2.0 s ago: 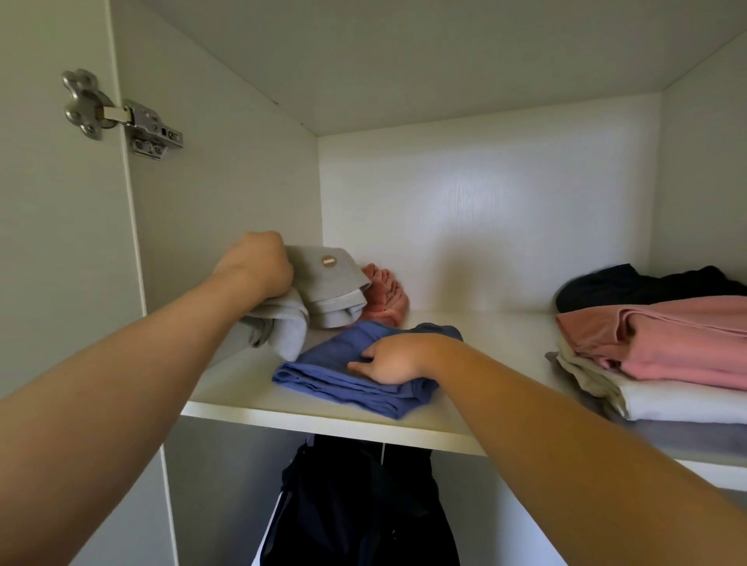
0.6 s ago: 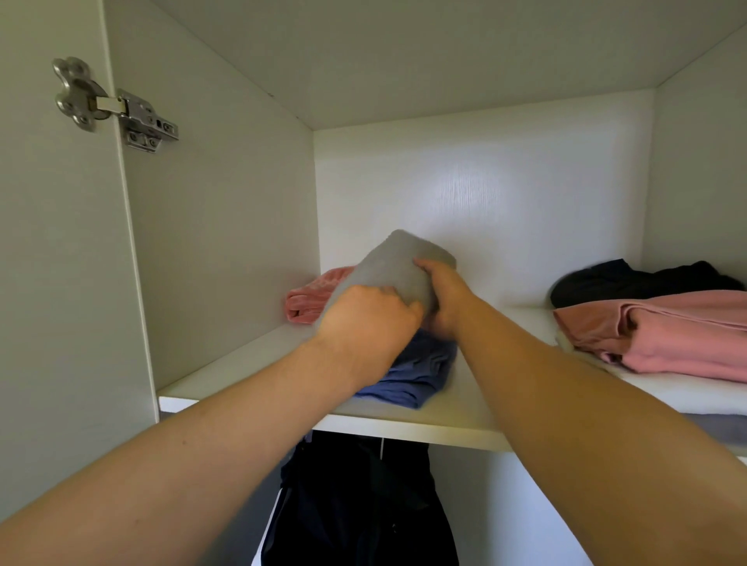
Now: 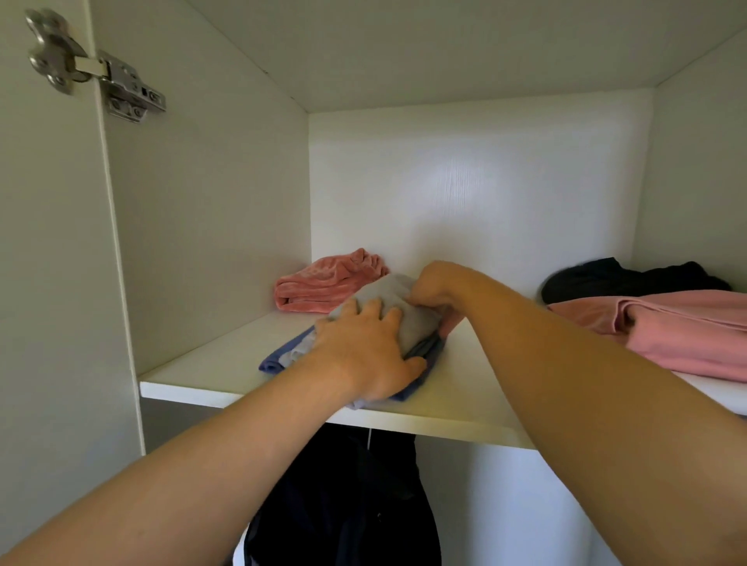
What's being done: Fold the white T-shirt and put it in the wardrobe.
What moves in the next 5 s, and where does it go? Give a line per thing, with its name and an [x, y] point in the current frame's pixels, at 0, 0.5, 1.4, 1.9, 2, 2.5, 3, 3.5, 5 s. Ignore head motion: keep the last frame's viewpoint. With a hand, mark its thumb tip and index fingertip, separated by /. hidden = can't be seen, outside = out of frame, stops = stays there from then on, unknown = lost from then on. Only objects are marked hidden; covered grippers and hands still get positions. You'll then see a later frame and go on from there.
light gray folded garment: [379, 313] [261, 305] [262, 314] stops
blue folded garment: [414, 364] [284, 355] [294, 340] stops
black folded garment: [630, 280] [630, 280] [630, 280] [630, 280] [630, 280] [627, 264] [565, 273] [493, 289] [479, 283]
left hand: [424, 356]/[400, 304] [295, 341]/[275, 295] [481, 320]/[468, 313] [509, 285]/[504, 272] [539, 275]/[538, 262] [657, 295]/[636, 300] [598, 301]/[571, 305] [458, 278]/[463, 280] [457, 305]/[447, 283]
right hand: [409, 304]/[428, 310] [297, 306]/[312, 305] [590, 259]/[595, 270] [654, 252]/[657, 263] [655, 245]/[653, 246] [666, 286]/[639, 289] [608, 303]/[581, 306] [528, 298]/[504, 289] [524, 300]/[529, 298]

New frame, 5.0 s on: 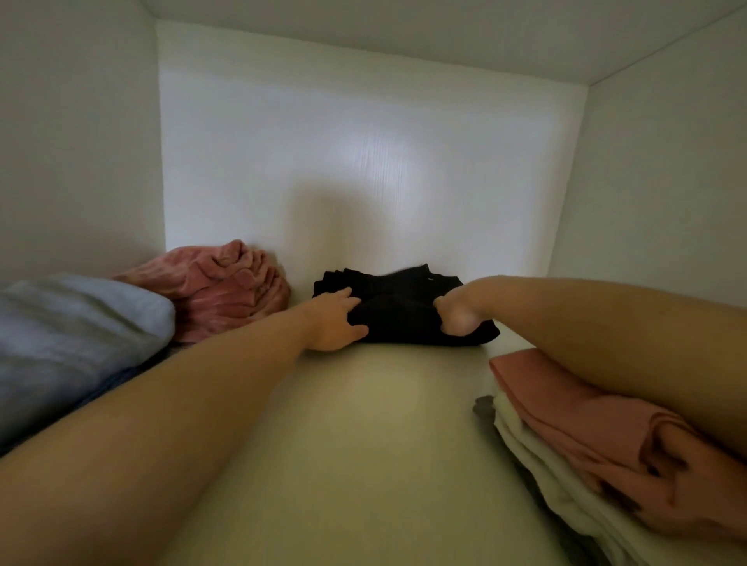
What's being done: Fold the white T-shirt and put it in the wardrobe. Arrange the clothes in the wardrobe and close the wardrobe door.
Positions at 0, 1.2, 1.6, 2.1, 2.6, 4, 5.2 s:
black folded garment: [399, 307] [368, 352] stops
stack of pink, white and gray folded clothes: [619, 467] [631, 434] [461, 385] [399, 374] [397, 381] outside outside
left hand: [368, 328]/[357, 294] [729, 475]/[579, 440] [475, 396]/[431, 361] [387, 375]/[372, 333] [363, 423]/[320, 335] unknown
right hand: [450, 325]/[453, 320] [683, 377]/[654, 374] [527, 352]/[515, 373] [447, 346]/[443, 366] [431, 376]/[443, 349] unknown

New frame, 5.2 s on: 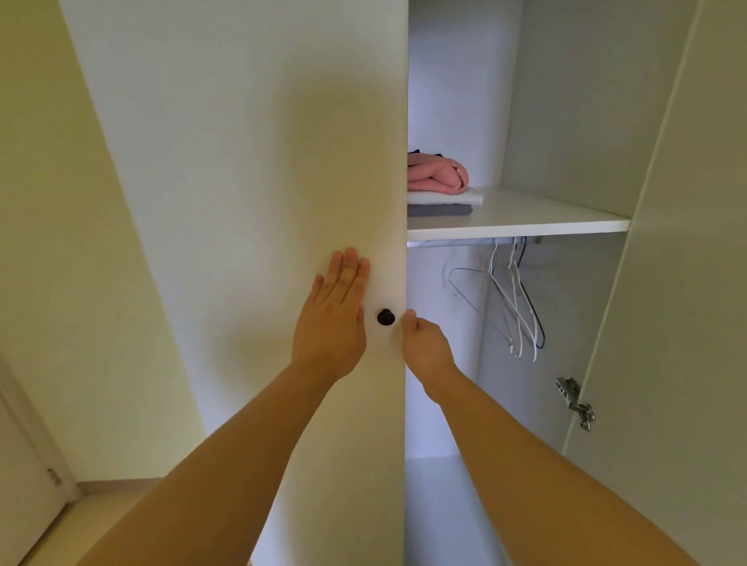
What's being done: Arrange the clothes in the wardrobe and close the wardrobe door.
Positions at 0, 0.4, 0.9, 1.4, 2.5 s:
white wardrobe door with black knob: [280, 280] [263, 273] [381, 306] [381, 306] [284, 245]
white wardrobe door with black knob: [677, 338] [677, 338] [677, 338] outside [526, 274]
left hand: [353, 305]/[356, 259] [349, 306]/[357, 245] [654, 388]/[719, 374] outside [401, 272]/[421, 226]
right hand: [413, 310]/[401, 343] [431, 329]/[421, 333] outside outside [484, 325]/[471, 278]

